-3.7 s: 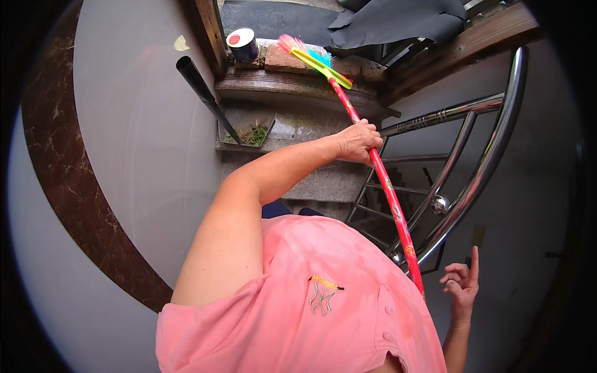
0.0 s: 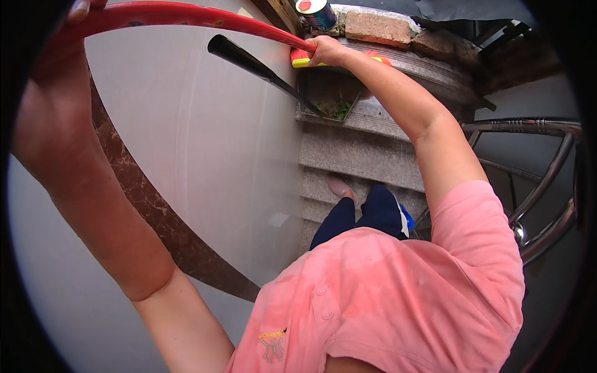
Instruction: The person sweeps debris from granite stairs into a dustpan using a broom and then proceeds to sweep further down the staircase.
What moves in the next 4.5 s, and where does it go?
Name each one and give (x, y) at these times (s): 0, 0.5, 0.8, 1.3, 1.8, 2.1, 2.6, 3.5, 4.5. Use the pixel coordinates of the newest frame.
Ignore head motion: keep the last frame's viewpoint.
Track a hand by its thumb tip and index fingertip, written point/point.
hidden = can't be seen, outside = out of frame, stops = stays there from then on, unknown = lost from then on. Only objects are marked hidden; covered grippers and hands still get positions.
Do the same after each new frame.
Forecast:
red-handled broom with multicolored bristles: (252, 27) (267, 24) (284, 38) (345, 128) (420, 115) (415, 120) (458, 82) (453, 93) (409, 112)
right hand: (309, 65)/(309, 56) (323, 57)/(325, 46) (336, 72)/(340, 61) (359, 132)/(371, 124) (433, 144)/(441, 146) (388, 132)/(399, 129) (445, 94)/(451, 95) (476, 105)/(477, 102) (396, 99)/(398, 100)

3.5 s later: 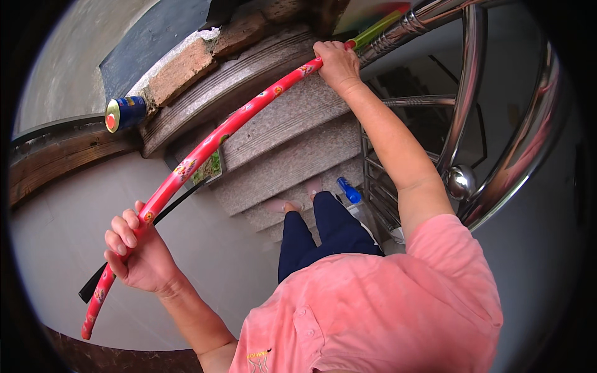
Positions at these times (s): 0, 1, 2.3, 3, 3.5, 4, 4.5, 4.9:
red-handled broom with multicolored bristles: (247, 111) (220, 179) (241, 198) (245, 159) (244, 152) (243, 135) (264, 145) (229, 182)
left hand: (106, 253)/(123, 259) outside/(174, 365) unknown
right hand: (321, 58)/(319, 55) (237, 129)/(240, 128) (271, 156)/(272, 147) (288, 125)/(288, 115) (291, 124)/(290, 112) (275, 94)/(274, 95) (308, 80)/(315, 77) (246, 137)/(251, 134)

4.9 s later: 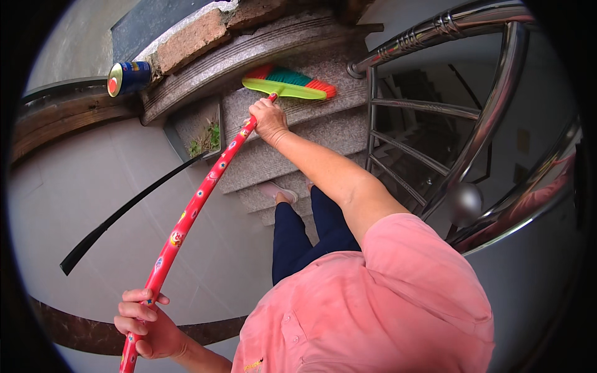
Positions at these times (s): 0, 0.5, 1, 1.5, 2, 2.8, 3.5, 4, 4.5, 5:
red-handled broom with multicolored bristles: (222, 164) (236, 175) (252, 152) (232, 159) (216, 189) (191, 238) (337, 95) (347, 93) (339, 96) (319, 96)
dustpan with long black handle: (198, 135) (198, 135) (198, 135) (198, 135) (198, 135) (198, 135) (194, 212) (229, 308) (231, 270) (219, 250)
left hand: (141, 347)/(145, 332) (144, 353)/(139, 335) (128, 300)/(148, 284) (94, 316)/(115, 306) (146, 306)/(163, 302) (184, 339)/(165, 327) (93, 209)/(94, 196) (167, 327)/(173, 328) (186, 282)/(191, 288) (189, 256)/(190, 263)
right hand: (249, 118)/(254, 115) (267, 135)/(271, 132) (294, 109)/(295, 109) (278, 116)/(286, 105) (253, 128)/(252, 124) (222, 172)/(227, 157) (306, 94)/(318, 93) (328, 86)/(336, 86) (322, 85)/(332, 89) (291, 93)/(304, 93)

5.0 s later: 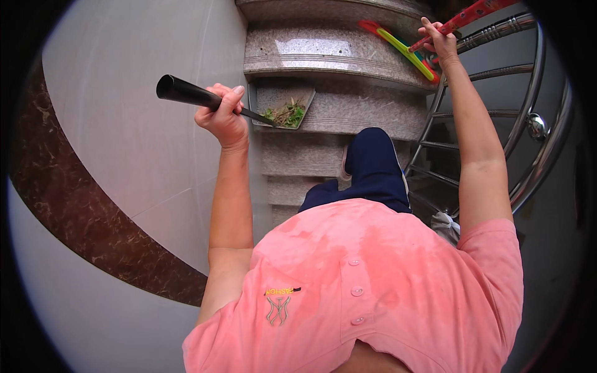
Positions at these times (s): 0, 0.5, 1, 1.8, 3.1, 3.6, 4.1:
red-handled broom with multicolored bristles: (438, 33) (426, 23) (357, 7) (362, 2) (211, 16) outside outside
left hand: (239, 88)/(229, 102) (249, 84)/(240, 96) (250, 80)/(243, 93) (243, 102)/(218, 84) unknown
right hand: (421, 19)/(425, 29) (400, 16)/(410, 30) outside/(337, 10) (331, 9)/(349, 17) (240, 34)/(254, 26) (232, 19)/(239, 13) (242, 20)/(252, 12)

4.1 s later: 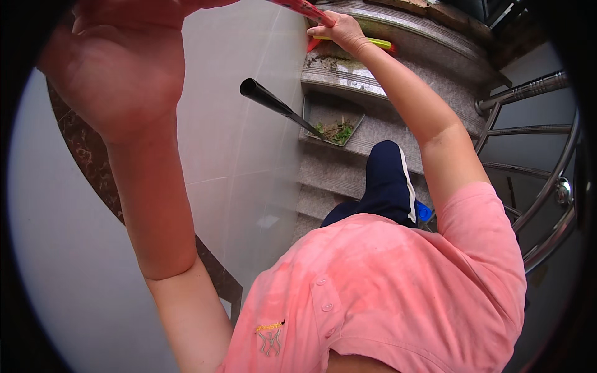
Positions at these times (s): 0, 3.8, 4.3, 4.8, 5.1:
red-handled broom with multicolored bristles: (312, 13) (411, 73) (365, 71) (406, 60) (418, 65)
right hand: (299, 33)/(310, 27) (363, 66)/(380, 67) (336, 84)/(347, 80) (371, 76)/(379, 70) (391, 80)/(399, 82)

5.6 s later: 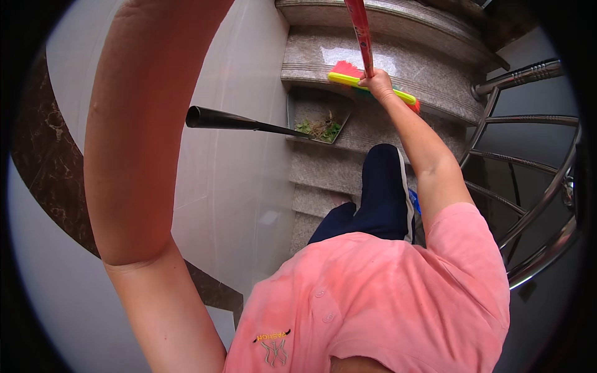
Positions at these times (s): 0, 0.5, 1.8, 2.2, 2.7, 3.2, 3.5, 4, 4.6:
red-handled broom with multicolored bristles: (365, 45) (367, 25) (328, 8) (368, 2) (437, 52) (410, 139) (403, 135) (377, 109) (381, 124)
right hand: (358, 83)/(362, 79) (378, 62)/(376, 59) (316, 31)/(317, 28) (334, 26)/(340, 25) (373, 43)/(383, 46) (386, 213)/(396, 175) (444, 226)/(469, 192) (417, 266)/(423, 262) (424, 275)/(427, 271)

